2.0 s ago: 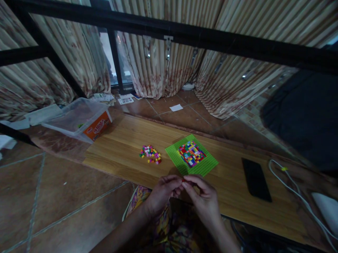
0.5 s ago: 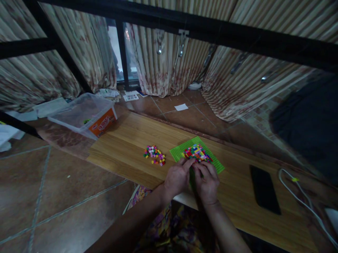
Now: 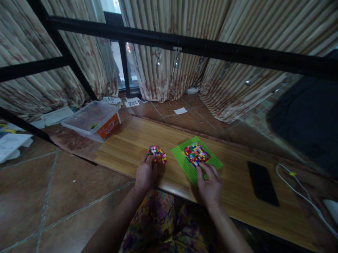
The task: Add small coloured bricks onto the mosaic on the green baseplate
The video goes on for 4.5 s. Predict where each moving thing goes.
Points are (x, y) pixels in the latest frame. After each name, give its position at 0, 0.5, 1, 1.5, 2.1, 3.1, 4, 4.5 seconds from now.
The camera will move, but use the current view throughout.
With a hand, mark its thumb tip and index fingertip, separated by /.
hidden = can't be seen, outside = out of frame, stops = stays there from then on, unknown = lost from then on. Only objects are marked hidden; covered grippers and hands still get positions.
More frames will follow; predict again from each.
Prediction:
small yellow brick: hidden hidden (193, 173) (196, 162) hidden hidden hidden hidden
small pink brick: hidden hidden hidden hidden hidden hidden (182, 178) (203, 162)
left hand: (154, 163)/(157, 158) (167, 168)/(167, 168) (194, 175)/(192, 175) (195, 169)/(194, 164) (194, 169)/(194, 162) (156, 168)/(157, 163) (184, 181)/(183, 183) (193, 172)/(193, 167)
right hand: (199, 168)/(198, 163) (187, 182)/(182, 177) (195, 177)/(191, 174) (196, 162)/(196, 163) (197, 163)/(195, 163) (203, 180)/(201, 176) (185, 184)/(180, 179) (206, 163)/(204, 162)

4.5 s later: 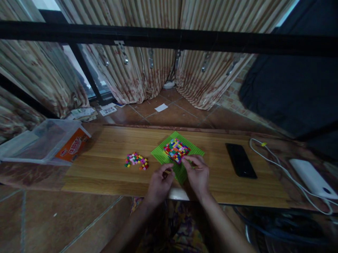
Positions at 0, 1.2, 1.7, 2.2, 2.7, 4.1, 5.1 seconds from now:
left hand: (174, 172)/(175, 166) (172, 169)/(175, 162) (172, 168)/(174, 158) (174, 168)/(177, 155) (136, 175)/(139, 168) (165, 168)/(170, 166) (170, 165)/(175, 164)
right hand: (185, 160)/(183, 159) (181, 158)/(182, 156) (182, 156)/(183, 154) (180, 155)/(182, 154) (154, 173)/(151, 171) (184, 158)/(182, 159) (189, 157)/(189, 158)

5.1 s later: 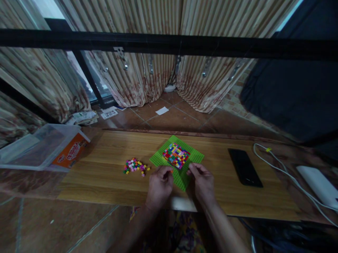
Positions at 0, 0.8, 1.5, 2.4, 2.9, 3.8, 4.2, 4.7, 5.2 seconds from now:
small orange brick: hidden (180, 176) (179, 167) hidden hidden hidden hidden hidden hidden
left hand: (170, 173)/(175, 172) (179, 177)/(178, 167) (172, 177)/(174, 165) (174, 173)/(180, 162) (177, 172)/(182, 163) (132, 190)/(136, 183) (123, 185)/(123, 175) (127, 178)/(128, 173) (123, 179)/(128, 176)
right hand: (190, 165)/(190, 166) (183, 177)/(179, 176) (182, 168)/(180, 168) (179, 163)/(183, 163) (181, 164)/(184, 164) (151, 173)/(147, 172) (143, 175)/(140, 174) (137, 171)/(133, 172) (131, 176)/(128, 176)

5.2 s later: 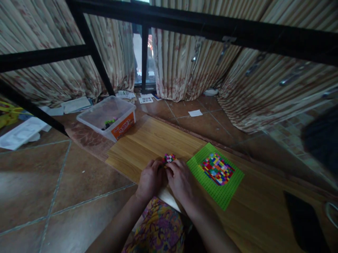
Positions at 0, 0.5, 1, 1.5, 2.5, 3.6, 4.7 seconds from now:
left hand: (161, 168)/(165, 167) (160, 169)/(158, 166) (162, 169)/(160, 165) (162, 170)/(162, 165) (159, 172)/(161, 168) (175, 178)/(175, 174) (197, 180)/(201, 175)
right hand: (169, 169)/(166, 167) (167, 163)/(166, 161) (168, 160)/(165, 160) (182, 169)/(179, 171) (166, 165)/(164, 165) (218, 193)/(215, 188) (213, 186)/(212, 181)

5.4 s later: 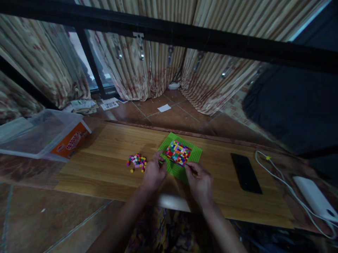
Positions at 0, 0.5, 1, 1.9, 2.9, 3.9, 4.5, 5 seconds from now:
left hand: (164, 163)/(164, 152) (165, 162)/(166, 151) (165, 163)/(166, 151) (180, 181)/(180, 166) (145, 159)/(144, 156) (166, 137)/(166, 133) (167, 147)/(170, 144) (175, 148)/(172, 141)
right hand: (187, 167)/(185, 166) (184, 165)/(181, 163) (184, 165)/(181, 165) (186, 179)/(182, 177) (187, 165)/(183, 165) (191, 156)/(190, 152) (200, 145)/(190, 143) (193, 144)/(185, 138)

